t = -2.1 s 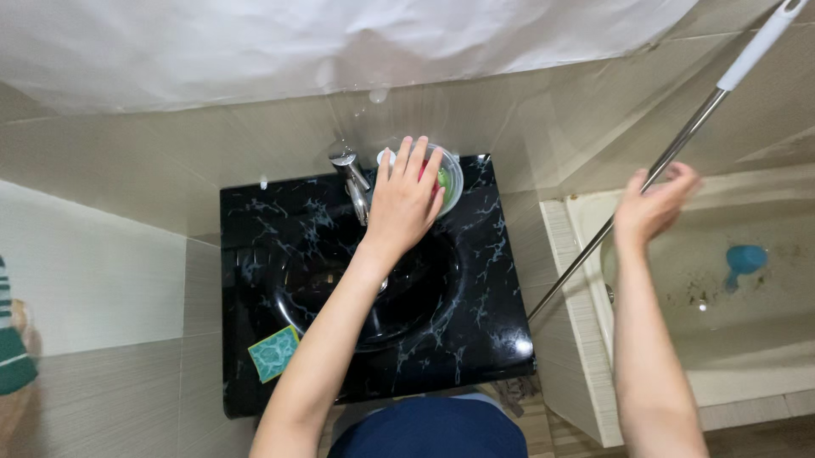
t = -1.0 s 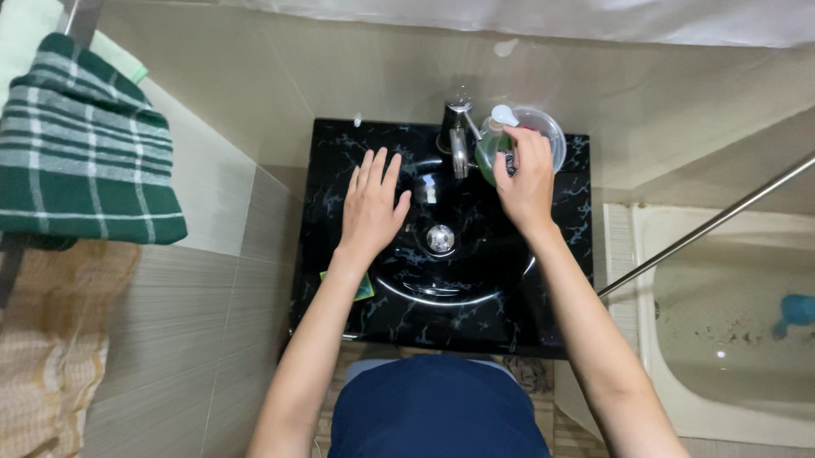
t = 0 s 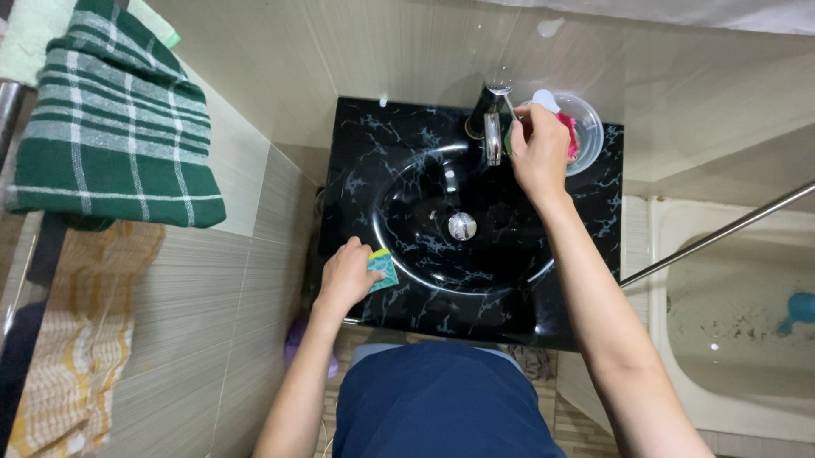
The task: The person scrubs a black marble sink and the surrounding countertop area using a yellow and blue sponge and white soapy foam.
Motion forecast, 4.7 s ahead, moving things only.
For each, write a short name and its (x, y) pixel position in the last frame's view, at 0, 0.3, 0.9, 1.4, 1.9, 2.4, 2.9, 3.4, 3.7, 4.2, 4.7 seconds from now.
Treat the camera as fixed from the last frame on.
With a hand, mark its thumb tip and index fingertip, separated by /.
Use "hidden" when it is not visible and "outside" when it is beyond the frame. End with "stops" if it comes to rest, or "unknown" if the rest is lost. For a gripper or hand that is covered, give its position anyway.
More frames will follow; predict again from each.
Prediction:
yellow and blue sponge: (379, 270) (407, 241) (460, 195) (486, 180) (490, 184) (494, 185) (496, 186) (497, 171) (500, 176) (506, 179) (516, 201)
chrome faucet lever: (509, 107) (512, 101) (513, 105) (513, 105) (513, 105) (513, 105) (513, 105) (513, 105) (517, 105) (514, 138) (512, 157)
left hand: (383, 276)/(370, 261) (409, 237)/(395, 235) (452, 197)/(449, 187) (474, 179)/(474, 172) (474, 175)/(467, 171) (463, 158)/(467, 160) (473, 147)/(477, 149) (511, 102)/(501, 97) (536, 102)/(510, 114) (526, 128)/(498, 133) (515, 136)/(492, 141)
right hand: (516, 122)/(518, 113) (521, 109)/(521, 101) (519, 176)/(517, 177) (498, 187)/(491, 176) (489, 173)/(486, 166) (493, 167)/(489, 161) (503, 156)/(494, 162) (513, 154)/(489, 149) (517, 159)/(494, 152) (522, 164)/(496, 156) (519, 194)/(511, 181)

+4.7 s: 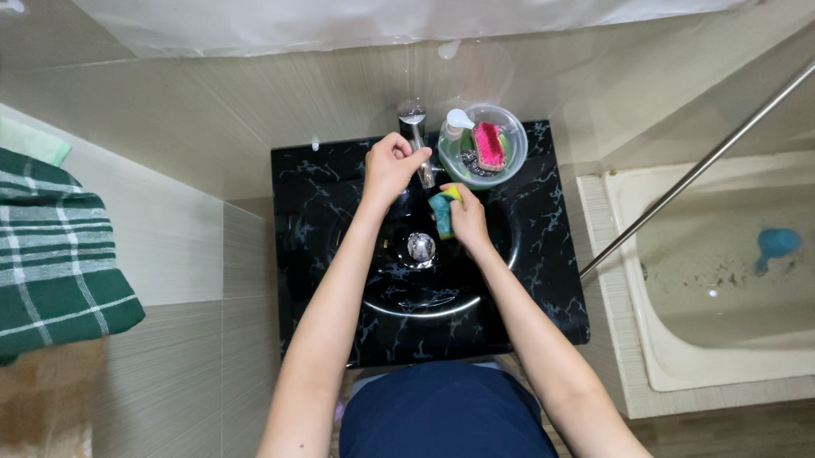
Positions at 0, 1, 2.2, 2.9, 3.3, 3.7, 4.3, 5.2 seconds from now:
yellow and blue sponge: (444, 211) (489, 159) (477, 133) (478, 136) (477, 140) (480, 138) stops
left hand: (426, 150)/(407, 160) (441, 155)/(452, 130) (441, 153)/(457, 102) stops
right hand: (453, 201)/(442, 191) (499, 153)/(492, 143) (492, 129)/(479, 117) (493, 134)/(481, 120) (493, 136)/(482, 123) (493, 136)/(482, 122) (496, 132)/(485, 117) (498, 132)/(489, 119)

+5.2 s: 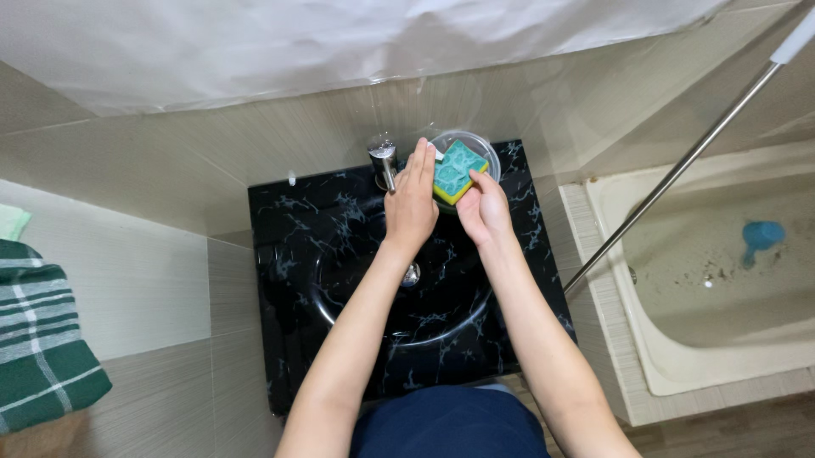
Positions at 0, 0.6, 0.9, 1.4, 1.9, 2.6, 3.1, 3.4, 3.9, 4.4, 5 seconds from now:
yellow and blue sponge: (457, 172) (459, 172) (459, 172) (459, 171) (462, 170) (476, 217) (450, 260) (505, 236) (513, 264) (528, 228) (542, 231)
left hand: (419, 193)/(428, 147) (421, 189)/(430, 149) (422, 190)/(431, 147) (424, 185)/(432, 148) (420, 190)/(430, 146) (413, 254)/(410, 209) (400, 270)/(389, 230) (405, 273)/(394, 235) (429, 275)/(425, 241) (445, 278)/(446, 251) (457, 270)/(458, 250)
right hand: (474, 171)/(464, 156) (475, 170)/(465, 157) (476, 170)/(466, 156) (474, 170)/(465, 159) (479, 168)/(471, 155) (475, 198)/(467, 192) (448, 243)/(440, 244) (509, 236)/(510, 223) (482, 290)/(498, 252) (485, 253)/(520, 216) (498, 259)/(530, 221)

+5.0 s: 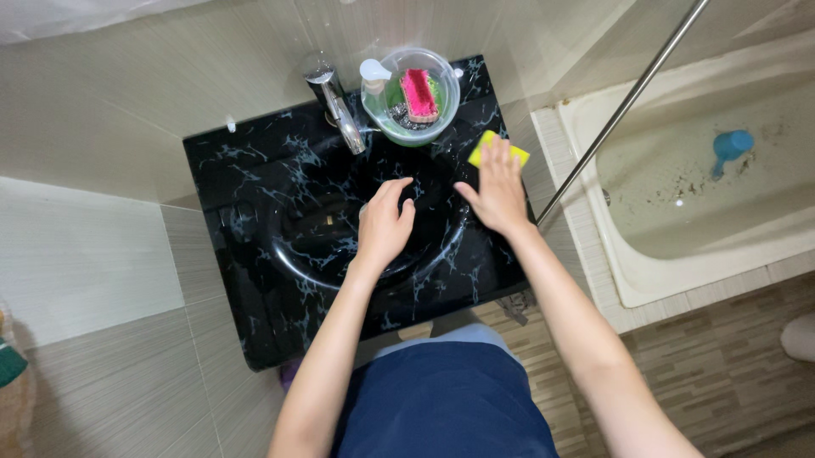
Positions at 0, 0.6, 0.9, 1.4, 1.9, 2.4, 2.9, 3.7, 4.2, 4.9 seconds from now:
yellow and blue sponge: (498, 154) (497, 157) (476, 200) (470, 168) (498, 150) (499, 159) (471, 151) (465, 101) (462, 117) (478, 104)
clear plastic tub with soap bottle and pink brush: (413, 97) (413, 97) (409, 97) (410, 98) (416, 113) (412, 212) (353, 204) (273, 158) (268, 152) (268, 143)
left hand: (409, 201)/(408, 180) (407, 155)/(382, 138) (404, 133)/(380, 114) (404, 124)/(365, 113) (409, 137)/(397, 121) (392, 231)/(385, 207) (335, 226)/(327, 205) (262, 180)/(256, 165) (259, 175)/(243, 161) (294, 213)/(302, 215)
right hand: (455, 189)/(485, 145) (457, 190)/(485, 146) (449, 240)/(464, 189) (437, 206)/(458, 159) (459, 185)/(486, 140) (464, 193)/(490, 148) (443, 186)/(460, 138) (425, 132)/(455, 89) (427, 152)/(454, 105) (439, 136)/(469, 91)

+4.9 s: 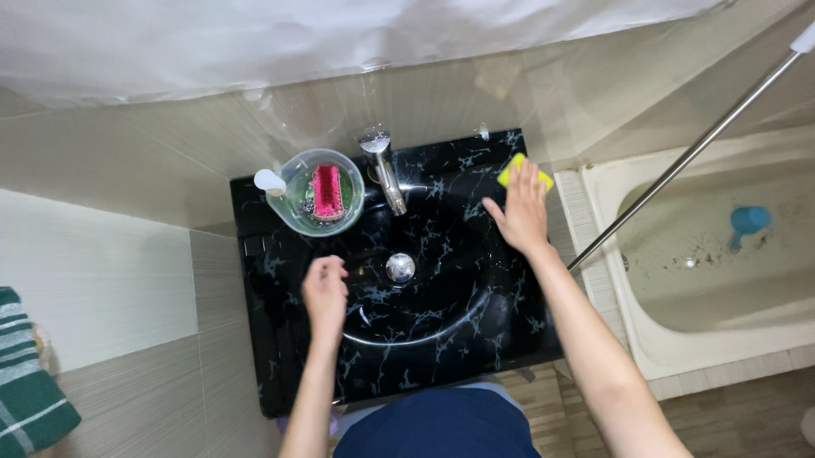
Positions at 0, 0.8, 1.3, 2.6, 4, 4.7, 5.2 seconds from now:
yellow and blue sponge: (525, 176) (490, 182) (512, 175) (455, 155) (464, 185) (487, 170) (493, 182)
left hand: (336, 262)/(342, 263) (444, 276)/(442, 274) (436, 295)/(433, 289) (417, 273)/(416, 266) (439, 282)/(438, 276) (446, 285)/(444, 278) (448, 284)/(446, 278)
right hand: (483, 201)/(516, 162) (454, 221)/(478, 172) (473, 209)/(497, 164) (419, 185)/(442, 144) (458, 209)/(445, 183) (496, 185)/(483, 168) (487, 200)/(483, 175)

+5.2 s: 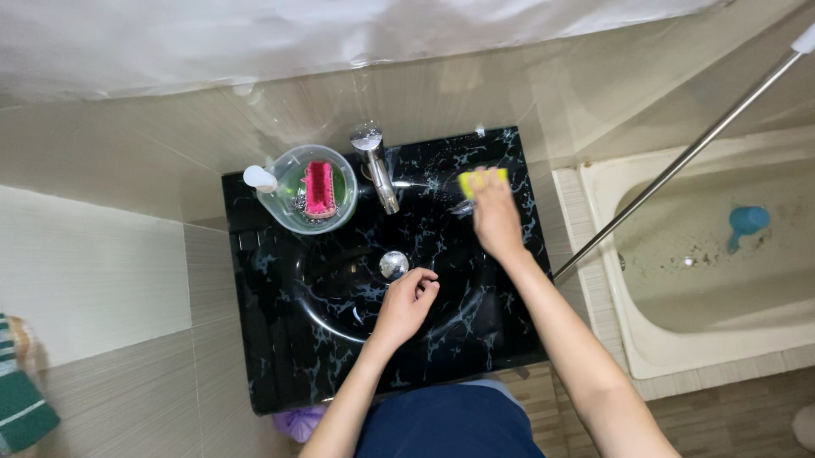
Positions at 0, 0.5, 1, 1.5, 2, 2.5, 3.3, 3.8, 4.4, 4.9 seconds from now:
yellow and blue sponge: (483, 182) (474, 173) (461, 171) (458, 167) (466, 161) (468, 155) (460, 191) (422, 180) (436, 176) (448, 178)
left hand: (436, 285)/(435, 278) (441, 286)/(439, 278) (439, 283)/(438, 275) (438, 282)/(438, 275) (442, 277)/(440, 270) (449, 236)/(446, 230) (454, 272)/(453, 264) (448, 273)/(448, 265) (451, 281)/(452, 272) (461, 276)/(462, 268)
right hand: (477, 200)/(473, 174) (475, 183)/(462, 170) (464, 186)/(451, 171) (464, 187)/(449, 169) (472, 182)/(456, 162) (438, 178)/(461, 141) (464, 215)/(452, 186) (426, 205)/(411, 182) (438, 199)/(424, 183) (448, 203)/(439, 182)

